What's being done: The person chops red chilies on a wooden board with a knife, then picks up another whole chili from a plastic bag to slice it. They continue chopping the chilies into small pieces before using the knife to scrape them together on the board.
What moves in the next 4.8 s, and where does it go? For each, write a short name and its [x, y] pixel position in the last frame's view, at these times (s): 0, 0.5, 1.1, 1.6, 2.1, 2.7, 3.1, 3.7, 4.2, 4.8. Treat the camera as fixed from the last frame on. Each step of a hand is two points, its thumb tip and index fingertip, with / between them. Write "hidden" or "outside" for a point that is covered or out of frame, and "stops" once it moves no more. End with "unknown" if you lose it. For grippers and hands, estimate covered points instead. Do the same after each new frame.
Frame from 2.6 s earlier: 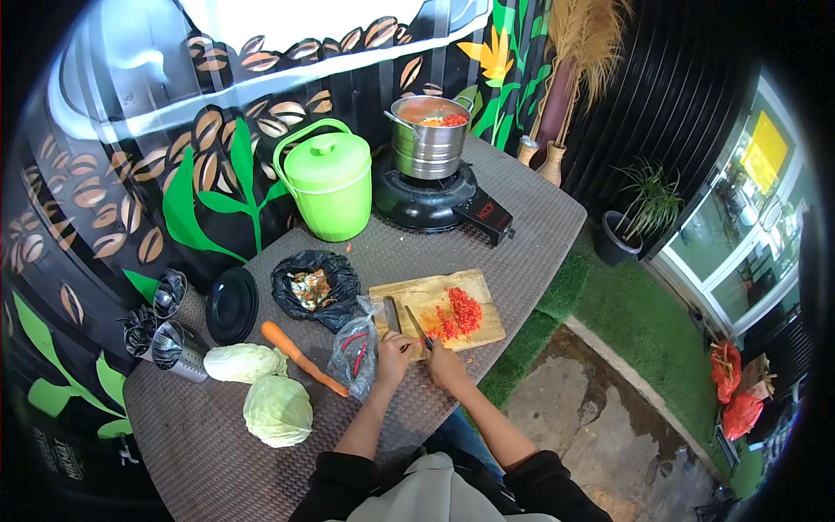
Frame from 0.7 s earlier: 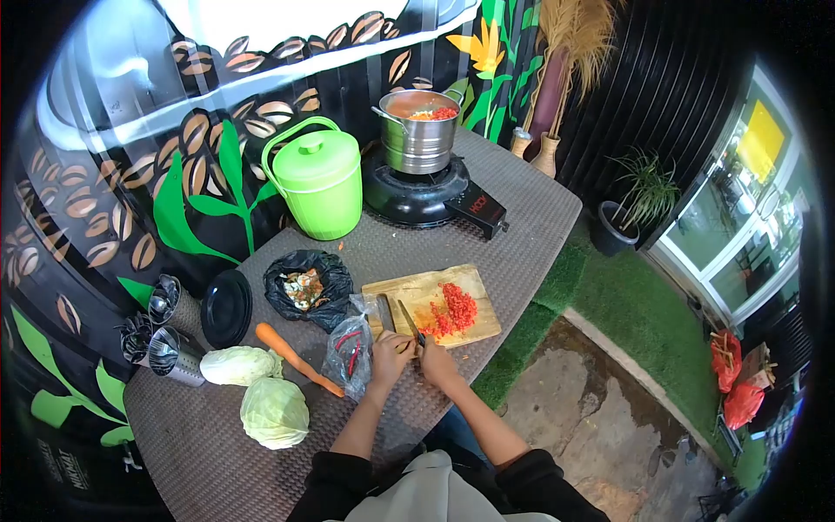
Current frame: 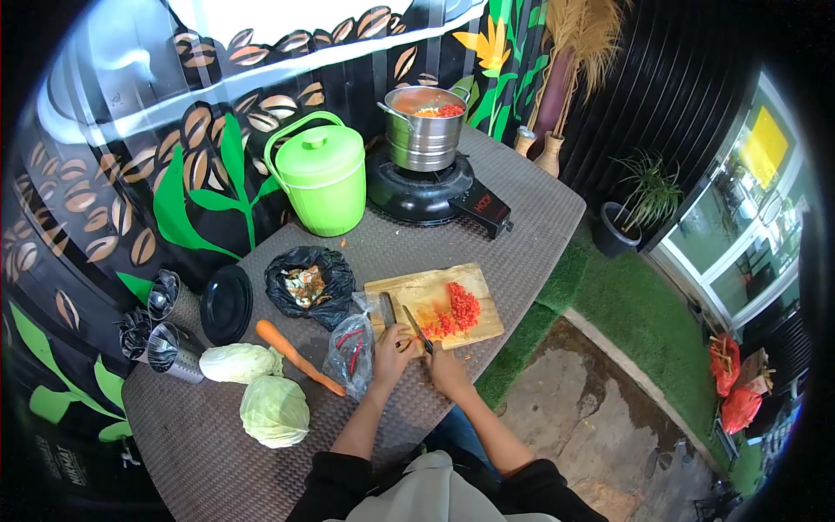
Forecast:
black-handled kitchen knife: [421, 335] [421, 336] [419, 333] [420, 332] [419, 330] [419, 335] [418, 334] [433, 321] [430, 341] [425, 328]
right hand: [426, 354]/[436, 350] [426, 354]/[437, 351] [425, 350]/[436, 349] [427, 351]/[438, 348] [424, 348]/[434, 343] [423, 353]/[434, 351] [422, 353]/[433, 349] [435, 339]/[441, 338] [433, 359]/[445, 358] [431, 345]/[442, 345]

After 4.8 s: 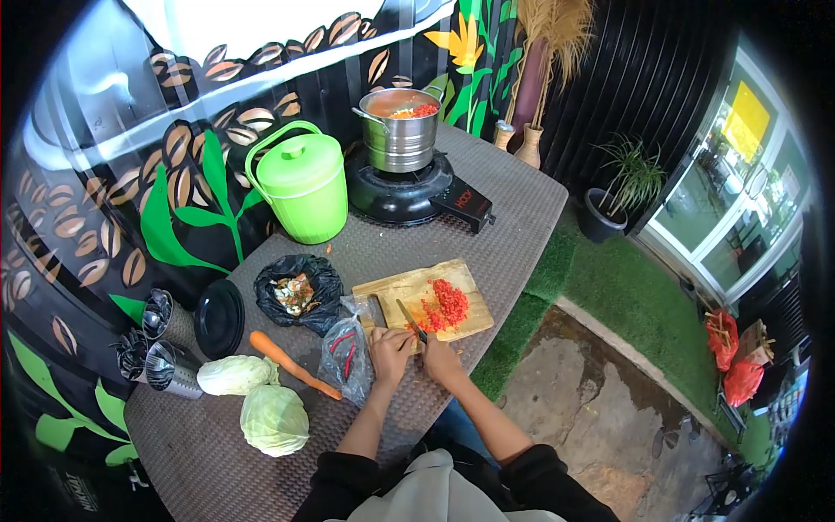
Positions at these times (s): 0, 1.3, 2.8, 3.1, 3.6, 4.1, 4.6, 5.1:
black-handled kitchen knife: [415, 326] [410, 332] [428, 321] [428, 326] [415, 339] [433, 327] [444, 316] [415, 319]
left hand: [413, 338]/[410, 333] [396, 333]/[397, 324] [412, 338]/[407, 325] [414, 339]/[410, 324] [397, 338]/[395, 328] [396, 338]/[397, 328] [400, 338]/[399, 328] [381, 349]/[379, 338]
right hand: [422, 342]/[433, 341] [417, 350]/[427, 347] [436, 338]/[445, 333] [433, 345]/[446, 341] [423, 354]/[430, 351] [436, 341]/[445, 341] [445, 334]/[456, 333] [427, 347]/[437, 333]

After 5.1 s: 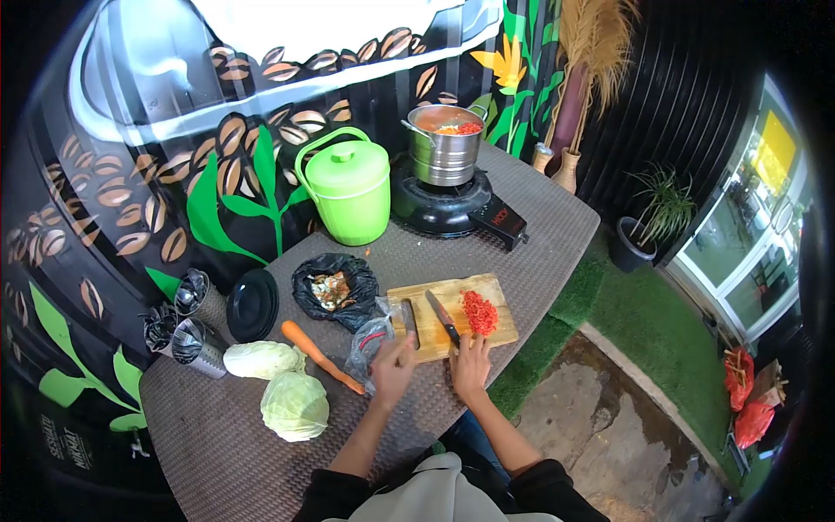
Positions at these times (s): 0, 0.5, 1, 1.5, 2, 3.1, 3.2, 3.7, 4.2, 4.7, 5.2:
black-handled kitchen knife: [446, 322] [446, 322] [446, 322] [446, 322] [446, 322] [446, 318] [446, 319] [470, 328] [462, 335] stops
long red chili: [372, 339] [369, 343] [397, 332] [437, 333] [414, 332] [433, 340] [433, 337] [442, 337] stops
clear plastic bag: [370, 348] [376, 348] [389, 357] [378, 349] stops
left hand: [410, 348]/[410, 337] [376, 354]/[372, 349] [399, 337]/[397, 331] [430, 331]/[427, 325] [412, 335]/[408, 334] [434, 345]/[434, 335] [433, 344]/[434, 333] [443, 343]/[442, 334] stops
right hand: [453, 352]/[464, 340] [393, 381]/[388, 371] [404, 359]/[407, 333] [460, 341]/[460, 337] [448, 317]/[449, 316] [461, 345]/[467, 335] [458, 347]/[462, 335] [474, 346]/[484, 341] [463, 352]/[474, 348] stops

